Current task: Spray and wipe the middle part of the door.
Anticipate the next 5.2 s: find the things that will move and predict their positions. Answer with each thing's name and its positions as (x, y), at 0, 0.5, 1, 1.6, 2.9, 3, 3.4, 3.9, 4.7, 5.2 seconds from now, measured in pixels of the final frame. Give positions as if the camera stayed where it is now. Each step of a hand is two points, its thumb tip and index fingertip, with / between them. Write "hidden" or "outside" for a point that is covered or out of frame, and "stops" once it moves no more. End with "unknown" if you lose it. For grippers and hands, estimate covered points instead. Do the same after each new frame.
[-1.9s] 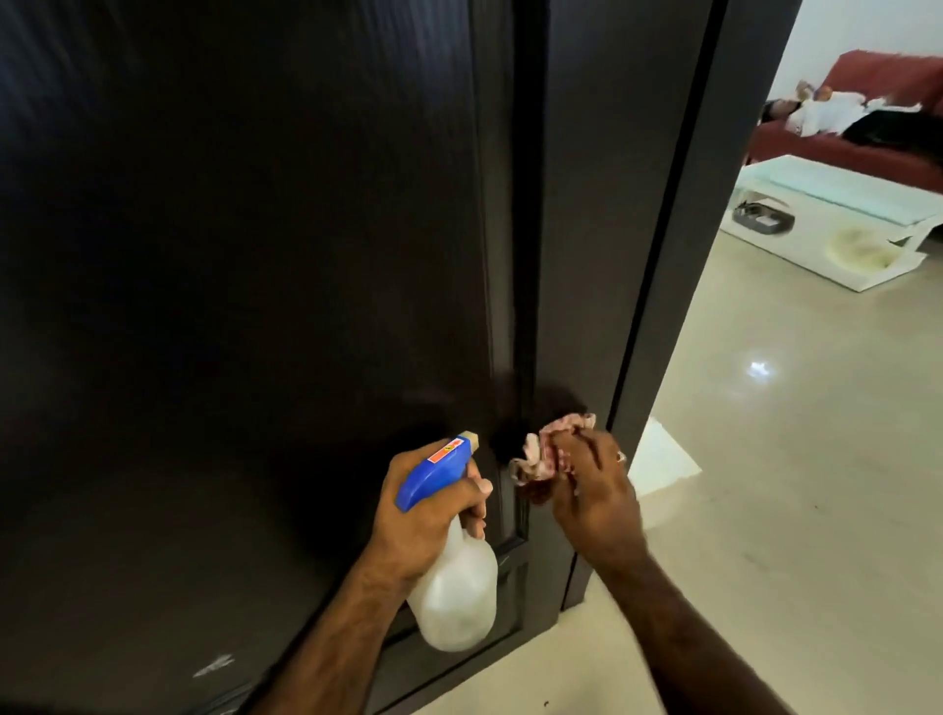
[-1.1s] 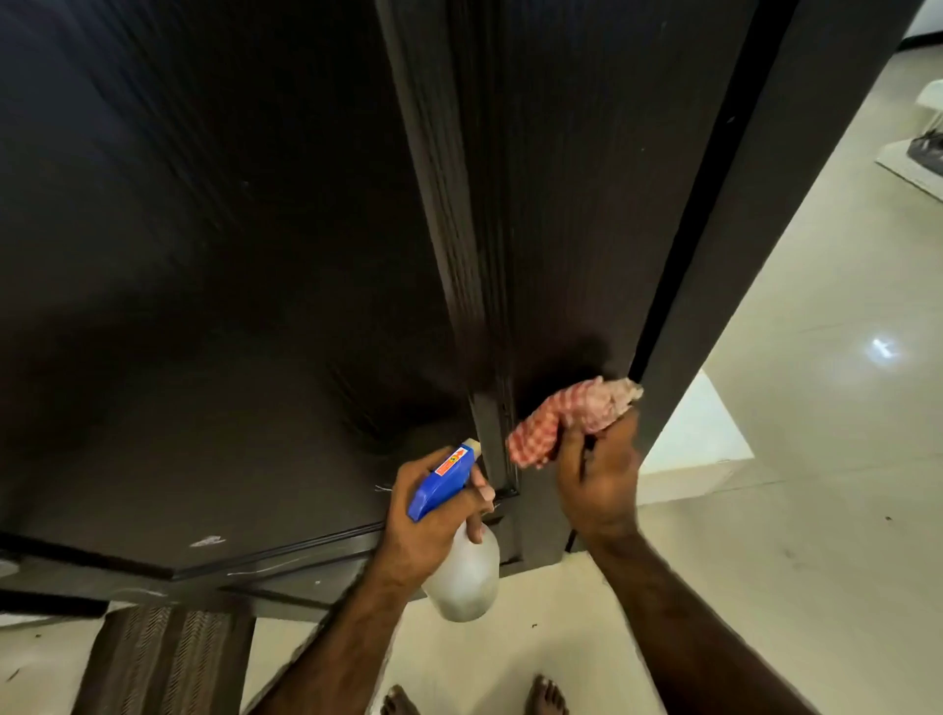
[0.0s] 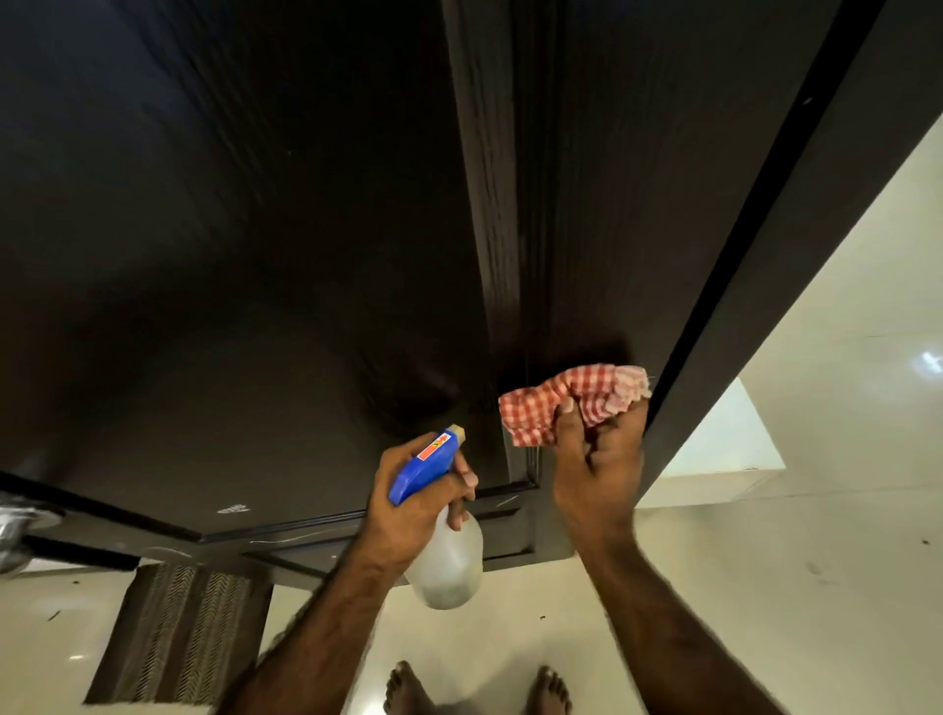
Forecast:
white spray bottle with blue trigger head: (441, 528) (417, 532) (408, 542) (383, 568) (232, 576) (221, 575) (225, 576) (244, 583) (155, 610) (109, 626)
red and white checkered cloth: (572, 398) (538, 398) (530, 427) (489, 423) (396, 498) (395, 495) (384, 489) (357, 496) (277, 478) (223, 478)
left hand: (458, 473)/(462, 473) (426, 477)/(419, 465) (421, 483)/(411, 476) (395, 501)/(382, 495) (257, 522)/(278, 511) (248, 521)/(269, 515) (251, 520)/(267, 519) (257, 523)/(262, 517) (169, 553)/(184, 545) (126, 567)/(155, 552)
right hand: (569, 409)/(599, 386) (527, 408)/(553, 389) (521, 432)/(530, 415) (485, 427)/(493, 408) (392, 507)/(387, 495) (384, 513)/(384, 494) (374, 493)/(382, 486) (352, 504)/(372, 481) (264, 489)/(279, 473) (221, 492)/(219, 477)

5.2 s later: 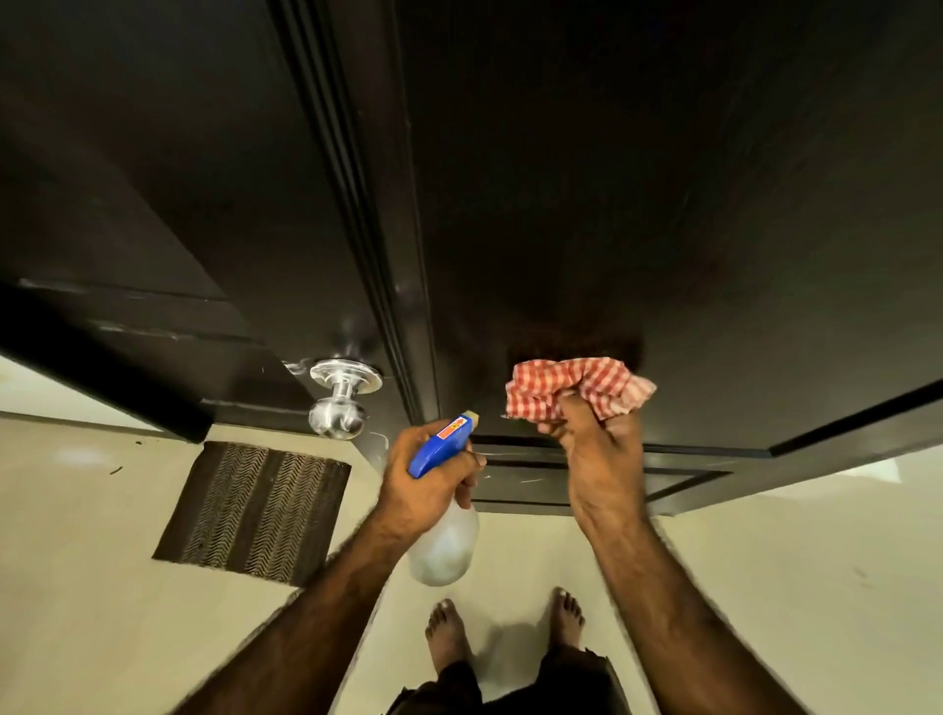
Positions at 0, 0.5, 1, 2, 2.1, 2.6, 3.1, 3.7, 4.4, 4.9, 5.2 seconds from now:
white spray bottle with blue trigger head: (442, 510) (414, 511) (403, 521) (353, 546) (352, 543) (293, 517) (190, 506) (186, 501) (244, 514) (453, 576) (590, 565)
red and white checkered cloth: (575, 386) (527, 399) (514, 382) (442, 433) (441, 430) (444, 418) (334, 413) (323, 420) (370, 428) (560, 511) (671, 522)
dark paneled door with silver knob: (656, 280) (656, 280) (656, 280) (656, 280) (656, 280) (631, 314) (591, 324) (597, 321) (600, 319) (644, 318) (644, 318)
left hand: (477, 456)/(457, 444) (441, 451)/(436, 442) (431, 464)/(418, 457) (373, 503)/(356, 480) (369, 499)/(353, 478) (326, 483)/(315, 454) (236, 473)/(221, 441) (235, 469)/(224, 446) (288, 479)/(270, 457) (464, 530)/(467, 526) (623, 521)/(613, 531)
right hand: (565, 400)/(573, 384) (513, 404)/(522, 393) (500, 388)/(511, 373) (429, 434)/(436, 422) (430, 430)/(433, 422) (430, 422)/(456, 410) (334, 420)/(354, 405) (324, 434)/(340, 418) (371, 439)/(386, 424) (572, 512)/(560, 495) (685, 529)/(677, 506)

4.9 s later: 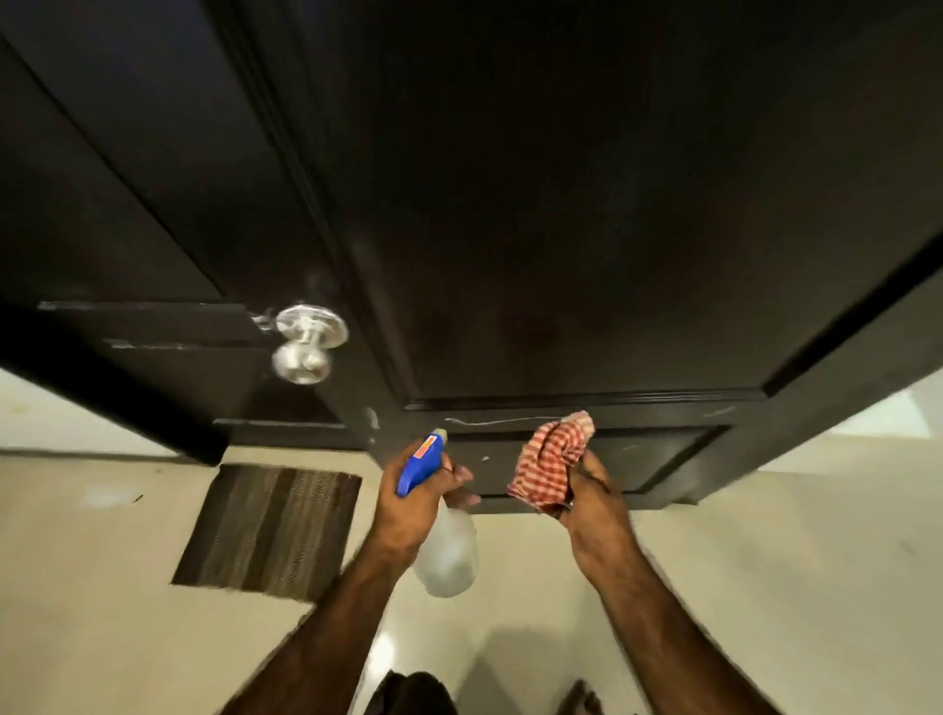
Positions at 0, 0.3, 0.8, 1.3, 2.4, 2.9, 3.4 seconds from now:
white spray bottle with blue trigger head: (439, 522) (583, 509) (632, 499) (642, 485) (658, 476) (572, 476) (522, 485)
red and white checkered cloth: (550, 460) (668, 466) (727, 453) (780, 413) (801, 373) (668, 403) (642, 400)
left hand: (449, 477)/(450, 472) (613, 461)/(603, 473) (676, 465)/(668, 467) (691, 449)/(677, 456) (702, 434)/(692, 444) (601, 433)/(593, 443) (543, 437)/(536, 450)
right hand: (561, 460)/(549, 445) (682, 471)/(672, 450) (729, 457)/(729, 440) (784, 421)/(805, 411) (789, 392)/(813, 373) (693, 413)/(673, 403) (663, 412)/(648, 394)

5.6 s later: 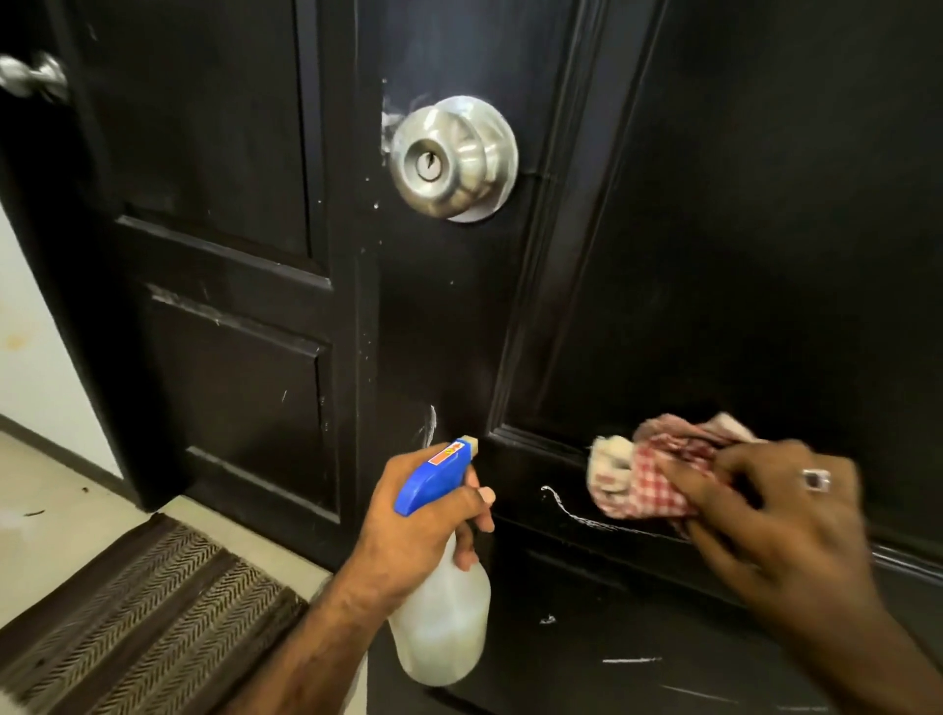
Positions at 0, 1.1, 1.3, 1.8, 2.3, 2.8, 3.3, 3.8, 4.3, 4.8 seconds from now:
white spray bottle with blue trigger head: (439, 572) (502, 571) (433, 545) (387, 532) (377, 556) (367, 554) (337, 550) (384, 557) (715, 680) outside
red and white checkered cloth: (659, 467) (685, 477) (503, 413) (441, 387) (661, 479) (451, 413) (434, 357) (480, 370) outside outside
left hand: (487, 485)/(474, 500) (552, 496)/(533, 504) (475, 462)/(471, 474) (413, 449)/(408, 464) (415, 477)/(404, 486) (394, 471)/(391, 484) (358, 472)/(354, 482) (406, 476)/(403, 486) (783, 618)/(762, 619) outside
right hand: (690, 511)/(675, 463) (721, 507)/(710, 460) (527, 437)/(519, 400) (469, 426)/(452, 378) (701, 515)/(673, 469) (483, 445)/(476, 398) (465, 393)/(468, 342) (520, 417)/(507, 372) outside outside

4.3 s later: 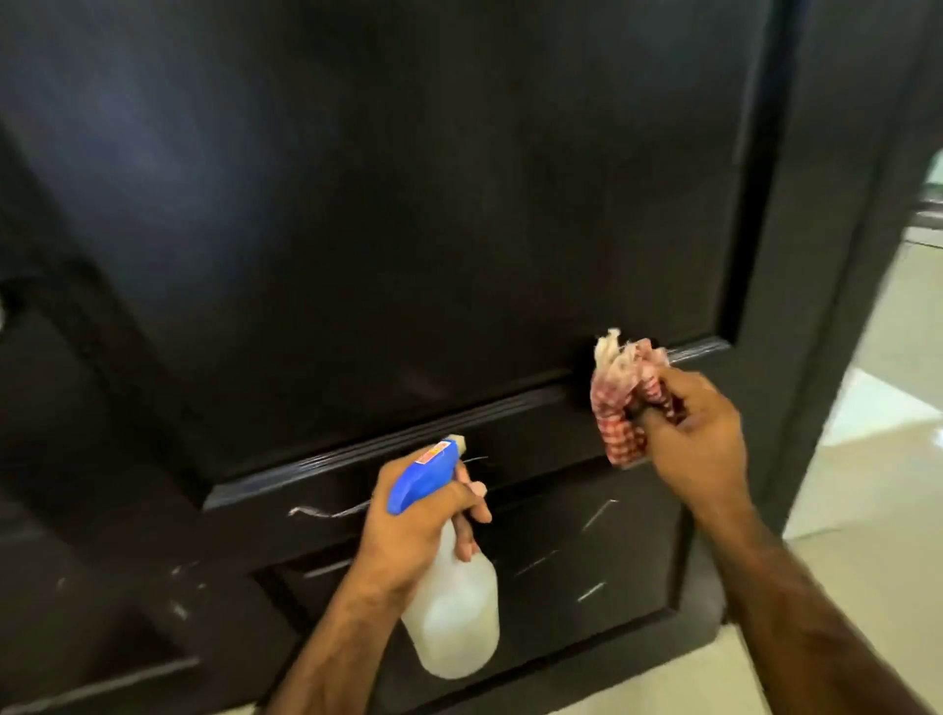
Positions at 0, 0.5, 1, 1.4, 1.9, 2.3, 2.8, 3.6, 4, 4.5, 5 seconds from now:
white spray bottle with blue trigger head: (446, 569) (695, 526) (695, 487) (724, 442) (702, 433) (708, 428) (700, 485) (556, 572) (529, 577) (460, 589) (397, 615)
red and white checkered cloth: (628, 392) (830, 445) (816, 351) (779, 407) (789, 264) (852, 239) (801, 393) (690, 418) (671, 417) (668, 379) (542, 404)
left hand: (475, 490)/(467, 500) (782, 472)/(767, 487) (765, 417)/(752, 402) (765, 367)/(772, 352) (730, 352)/(737, 344) (753, 348)/(743, 365) (730, 416)/(725, 429) (580, 484)/(581, 476) (551, 487)/(552, 482) (479, 499)/(484, 509) (407, 529)/(411, 553)
right hand: (645, 406)/(632, 372) (837, 453)/(810, 425) (831, 368)/(857, 329) (774, 438)/(791, 403) (798, 287)/(815, 258) (859, 256)/(891, 236) (802, 408)/(824, 390) (684, 459)/(682, 405) (664, 459)/(660, 404) (630, 420)/(660, 364) (509, 445)/(523, 391)

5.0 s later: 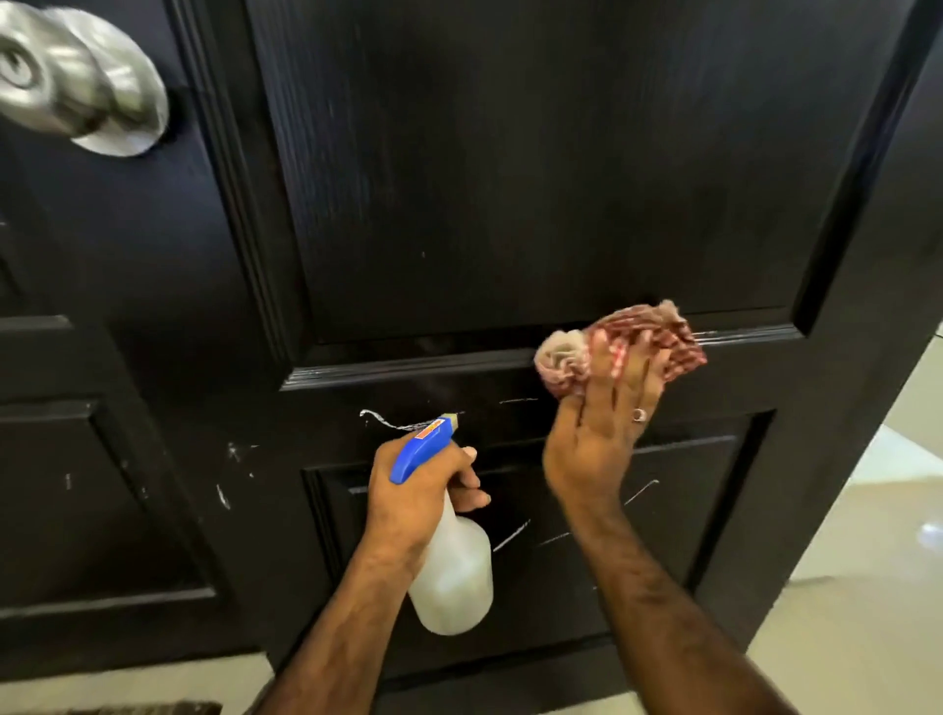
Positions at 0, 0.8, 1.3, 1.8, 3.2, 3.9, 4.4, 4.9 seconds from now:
white spray bottle with blue trigger head: (446, 535) (321, 581) (232, 610) (183, 638) (117, 596) (135, 638) outside outside
red and white checkered cloth: (620, 349) (496, 356) (341, 395) (270, 459) (230, 481) (199, 407) (200, 404) (327, 665)
dark paneled door with silver knob: (560, 184) (560, 184) (529, 193) (493, 190) (381, 266) (400, 318) (410, 315) (446, 368)
left hand: (465, 453)/(468, 476) (345, 483)/(352, 474) (248, 504)/(248, 527) (196, 531)/(205, 546) (136, 510)/(133, 527) (148, 554)/(144, 562) (81, 596)/(65, 627) (257, 711)/outside
right hand: (577, 389)/(603, 334) (458, 401)/(467, 350) (340, 453)/(309, 401) (304, 505)/(246, 464) (267, 518)/(210, 476) (219, 462)/(179, 404) (199, 466)/(173, 404) (337, 652)/(323, 628)

